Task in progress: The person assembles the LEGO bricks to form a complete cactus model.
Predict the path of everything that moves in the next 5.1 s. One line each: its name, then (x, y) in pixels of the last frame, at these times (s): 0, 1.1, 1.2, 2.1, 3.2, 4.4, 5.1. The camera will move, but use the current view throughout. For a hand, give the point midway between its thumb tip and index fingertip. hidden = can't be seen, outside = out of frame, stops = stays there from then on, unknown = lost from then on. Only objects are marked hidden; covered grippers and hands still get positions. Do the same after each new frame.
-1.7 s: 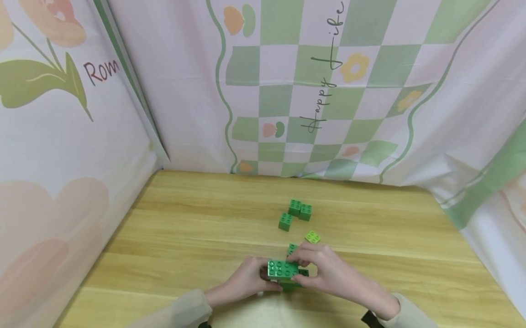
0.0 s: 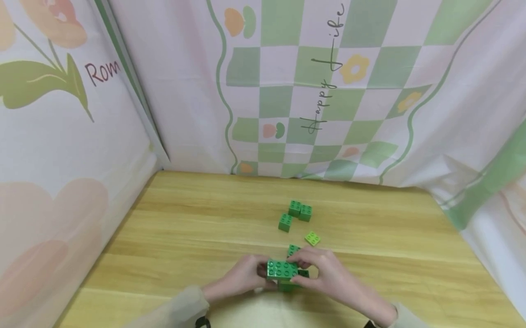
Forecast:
green square LEGO brick: (293, 251) (293, 251) (293, 251) (292, 248) (267, 240) (266, 258) (268, 261)
left hand: (288, 278) (301, 251) (302, 252) (301, 250) (276, 240) (274, 260) (278, 262)

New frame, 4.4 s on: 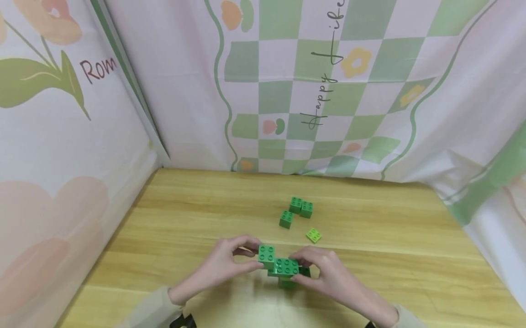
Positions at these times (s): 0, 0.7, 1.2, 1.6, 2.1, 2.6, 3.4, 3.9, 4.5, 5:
left hand: (275, 257) (279, 259) (280, 262) (281, 263) (280, 263) (279, 262) (292, 270) (293, 271) stops
right hand: (301, 269) (299, 267) (299, 267) (299, 268) (299, 267) (298, 268) (302, 266) (320, 248) (329, 235) (326, 234)

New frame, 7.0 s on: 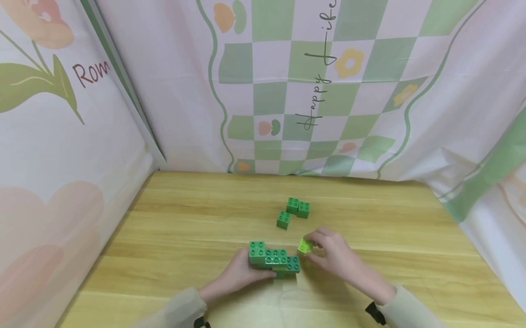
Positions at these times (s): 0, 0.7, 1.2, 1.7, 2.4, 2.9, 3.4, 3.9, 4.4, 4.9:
lime green LEGO plate: (305, 246) (302, 258) stops
right hand: (317, 248) (313, 259) (310, 260) (310, 260) (307, 260) (308, 261) (308, 261) (308, 253) (315, 225) (321, 211)

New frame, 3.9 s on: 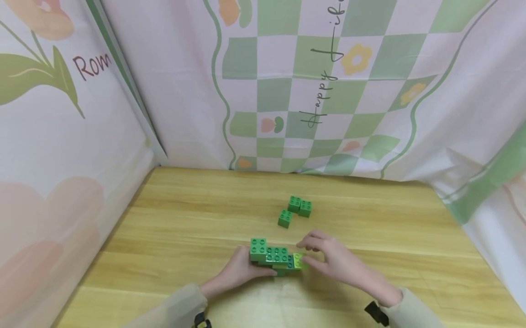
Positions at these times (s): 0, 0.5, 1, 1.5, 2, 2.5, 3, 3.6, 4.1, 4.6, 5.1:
green square LEGO brick: (306, 209) (306, 209) (306, 209) (306, 209) (305, 209) (308, 212) (310, 223) (312, 232) (313, 242) (312, 251) (311, 256)
right hand: (310, 253) (317, 224) (323, 210) (321, 206) (320, 207) (323, 211) (325, 220) (327, 231) (328, 240) (327, 249) (326, 255)

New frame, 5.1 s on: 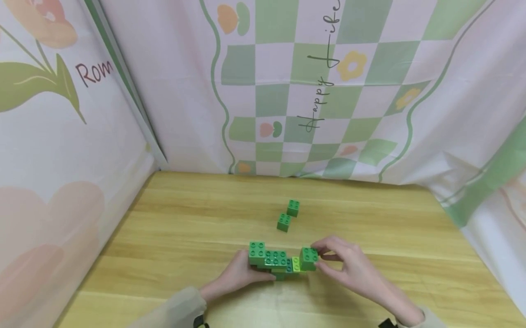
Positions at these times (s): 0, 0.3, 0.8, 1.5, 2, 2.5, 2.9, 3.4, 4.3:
right hand: (324, 257) (322, 258) (317, 257) (318, 258) (317, 259) (317, 258) (318, 260) (317, 262) (314, 263)

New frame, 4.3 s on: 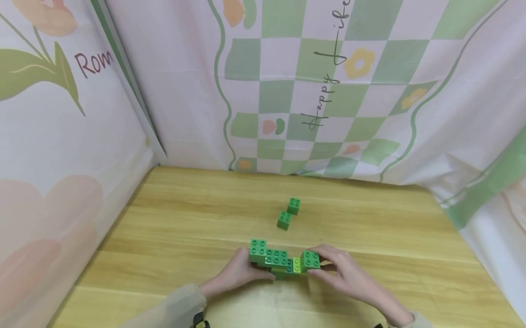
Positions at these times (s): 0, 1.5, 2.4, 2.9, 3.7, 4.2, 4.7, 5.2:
left hand: (289, 267) (288, 266) (288, 269) (286, 268) (278, 263) stops
right hand: (315, 263) (314, 264) (319, 259) (323, 236) (311, 222) (302, 221) stops

